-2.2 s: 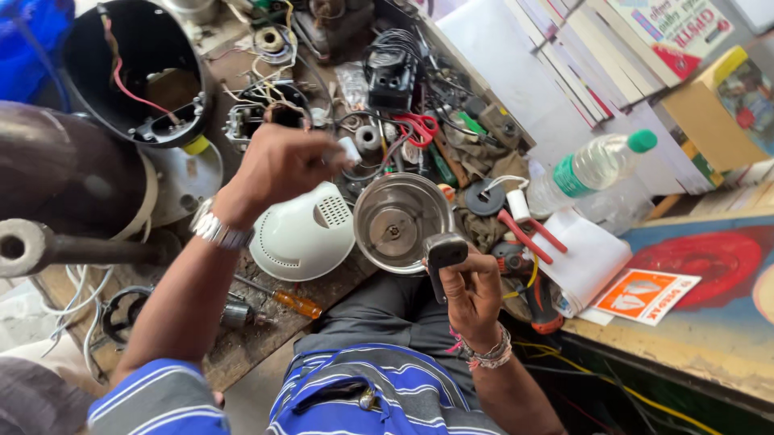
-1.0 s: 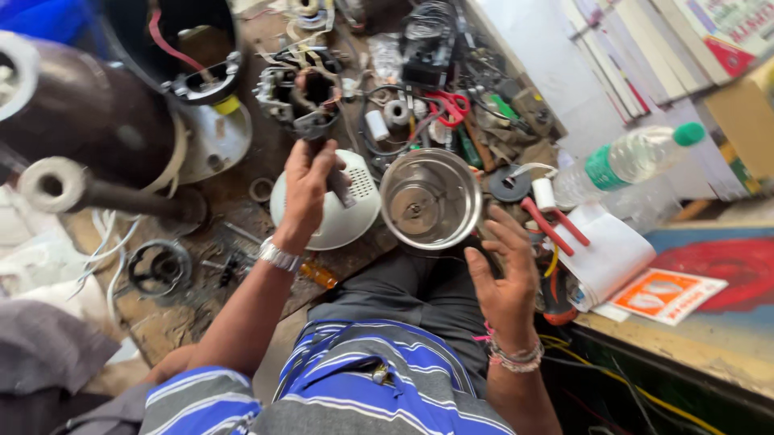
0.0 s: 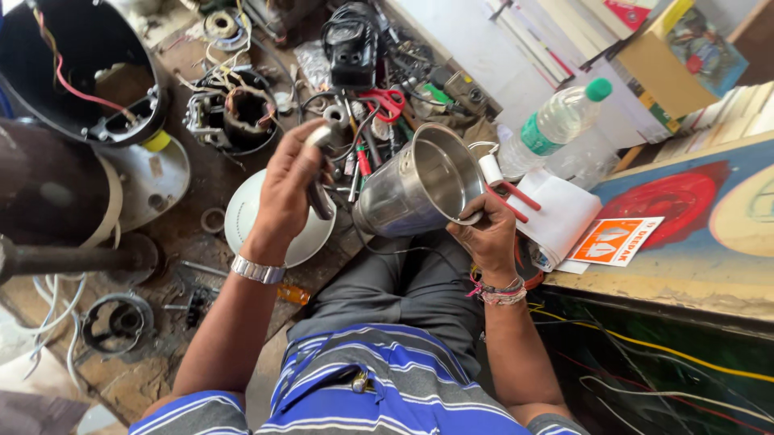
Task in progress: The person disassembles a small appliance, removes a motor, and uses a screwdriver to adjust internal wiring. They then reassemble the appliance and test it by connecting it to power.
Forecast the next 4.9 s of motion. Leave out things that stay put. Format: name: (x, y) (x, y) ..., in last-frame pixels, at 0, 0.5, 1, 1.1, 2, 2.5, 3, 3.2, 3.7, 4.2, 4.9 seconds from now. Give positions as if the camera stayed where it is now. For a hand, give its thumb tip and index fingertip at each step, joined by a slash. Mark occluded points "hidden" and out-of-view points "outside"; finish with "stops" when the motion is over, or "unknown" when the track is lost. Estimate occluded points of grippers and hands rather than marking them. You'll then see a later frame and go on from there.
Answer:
stainless steel mixer jar: (417, 184) (414, 181) (409, 180) (409, 180) (388, 192) (379, 191) stops
black plastic jar handle: (321, 169) (384, 155) (380, 158) (380, 159) (329, 183) (297, 149) (285, 202) (252, 186) (207, 219) stops
left hand: (319, 151)/(328, 124) (389, 176)/(389, 132) (386, 176)/(394, 139) (387, 177)/(394, 140) (339, 203)/(349, 167) (307, 167)/(294, 125) (277, 212)/(240, 169) (246, 199)/(212, 178) (216, 223)/(182, 219) (312, 210)/(280, 164) (351, 234)/(332, 175)
right hand: (447, 226)/(462, 215) (453, 221)/(462, 207) (449, 222)/(460, 207) (449, 222)/(460, 209) (387, 245)/(405, 233) (394, 253)/(414, 204) (395, 255)/(416, 201) (397, 256)/(417, 201) (404, 255)/(425, 198) (425, 228)/(436, 190) (395, 107)/(403, 68)

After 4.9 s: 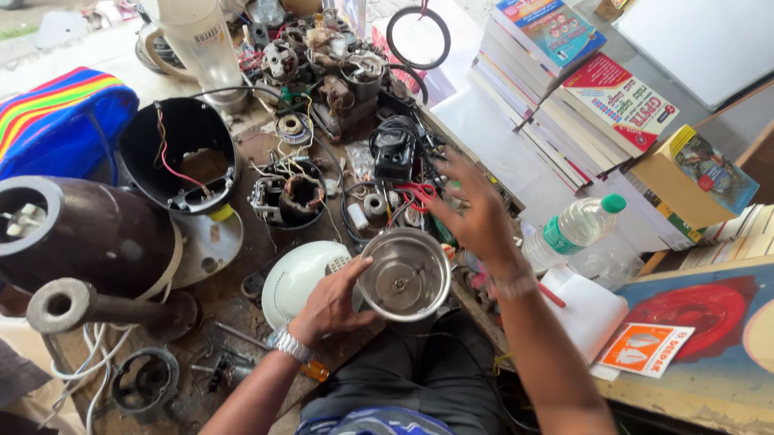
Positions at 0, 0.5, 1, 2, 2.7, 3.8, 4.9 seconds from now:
stainless steel mixer jar: (404, 274) (398, 285) (402, 296) (400, 254) (361, 180) hidden (377, 216)
small round steel tin of spare parts: (364, 73) (364, 73) (356, 76) (496, 260) (399, 281) (400, 282) (404, 284)
bunch of white plastic and metal parts: hidden hidden hidden (505, 252) (397, 276) (401, 281) (438, 263)
left hand: (377, 313)/(367, 256) (363, 295)/(367, 271) (359, 311)/(364, 291) (379, 295)/(365, 268) (365, 201)/(332, 186) unknown
right hand: (430, 204)/(440, 173) (362, 102)/(366, 49) (356, 99)/(364, 44) (470, 281)/(524, 224) (385, 306)/(410, 260) (410, 306)/(421, 282) (443, 283)/(444, 251)

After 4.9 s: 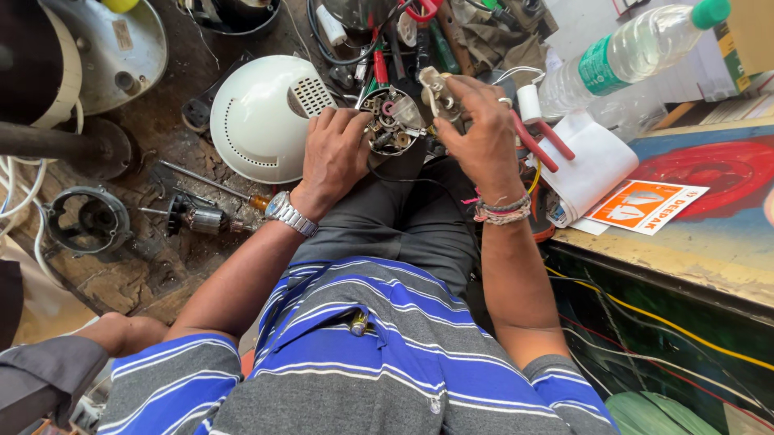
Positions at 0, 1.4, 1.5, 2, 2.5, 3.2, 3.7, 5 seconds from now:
bunch of white plastic and metal parts: (438, 94) (377, 81) (365, 86) (305, 94) (334, 105) (309, 107) (346, 128) (313, 96)
small pink ring bush: hidden hidden hidden hidden (391, 106) (391, 106) (390, 104) (357, 91)
left hand: (368, 138)/(369, 116) (347, 60)/(370, 57) (342, 56)/(355, 54) (311, 47)/(314, 51) (329, 53)/(348, 69) (307, 56)/(314, 76) (330, 75)/(355, 94) (307, 56)/(328, 56)
right hand: (440, 122)/(448, 78) (388, 103)/(394, 55) (387, 109)/(391, 66) (387, 139)/(375, 132) (390, 104)/(390, 84) (385, 199)/(378, 189) (385, 111)/(387, 87) (393, 132)/(380, 108)

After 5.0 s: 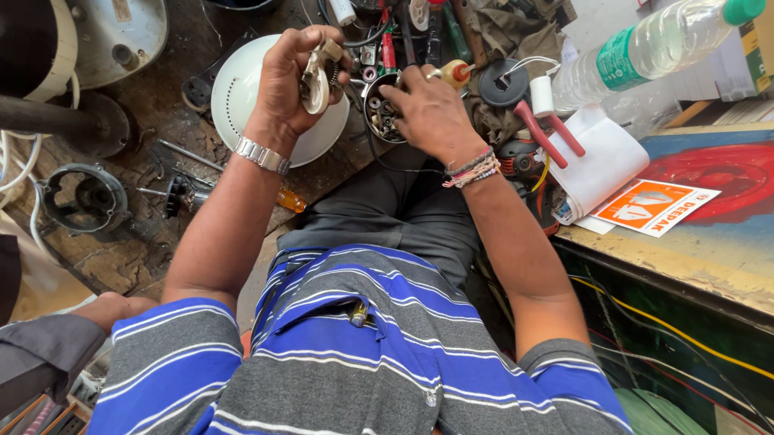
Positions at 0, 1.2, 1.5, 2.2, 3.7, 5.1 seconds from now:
bunch of white plastic and metal parts: (319, 79) (327, 78) (329, 72) (356, 84) (344, 70) (325, 68)
left hand: (314, 35)/(335, 37) (325, 22)/(353, 37) (320, 15)/(354, 36) (331, 16)/(379, 38) (326, 10)/(367, 24) (308, 16)/(348, 26)
right hand: (400, 120)/(388, 94) (396, 110)/(379, 105) (401, 104)/(394, 94) (374, 54)/(368, 35) (404, 62)/(398, 44) (393, 114)/(385, 106)

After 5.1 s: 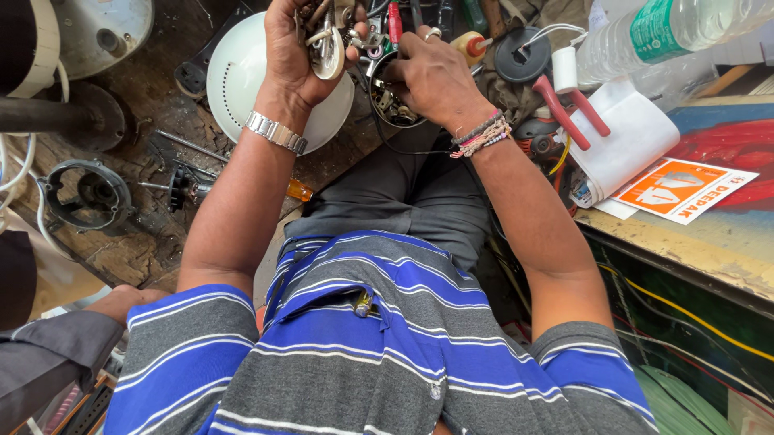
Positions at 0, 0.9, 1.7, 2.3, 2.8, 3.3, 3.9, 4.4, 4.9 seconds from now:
bunch of white plastic and metal parts: (325, 41) (323, 35) (313, 40) (306, 34) (320, 31) (321, 38) (411, 79) (408, 78) hidden
left hand: outside outside outside outside outside outside (421, 65)/(421, 59) (418, 87)/(405, 44) (395, 65)/outside
right hand: (400, 89)/(391, 81) (466, 59)/(461, 65) (604, 88)/(609, 88) (607, 88)/(610, 91) unknown

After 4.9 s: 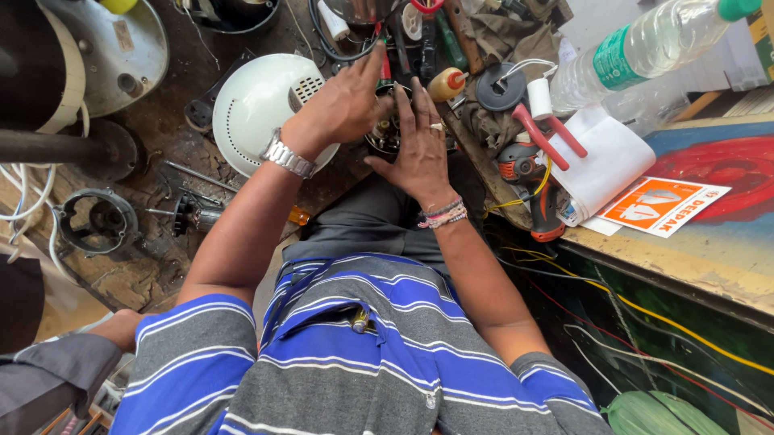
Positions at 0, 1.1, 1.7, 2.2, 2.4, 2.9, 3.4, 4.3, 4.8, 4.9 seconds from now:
small round steel tin of spare parts: (387, 124) (428, 145) (412, 132) (395, 129) (396, 130) (397, 130) (396, 128) (397, 122) stops
bunch of white plastic and metal parts: hidden (424, 138) (407, 125) (388, 123) (387, 123) (389, 121) (388, 121) (387, 113) stops
left hand: (386, 101)/(372, 44) (337, 107)/(331, 108) (351, 92)/(345, 95) (473, 29)/(469, 20) (348, 87)/(353, 78) (339, 103)/(327, 105) (332, 92)/(329, 90) (337, 95)/(333, 99) (310, 45)/(315, 49) (307, 26)/(299, 29)
right hand: (369, 160)/(401, 86) (401, 170)/(448, 110) (387, 155)/(424, 97) (376, 153)/(407, 96) (374, 154)/(406, 98) (376, 151)/(407, 96) (374, 152)/(405, 95) (411, 121)/(410, 111) (399, 144)/(423, 102) (381, 160)/(415, 96)

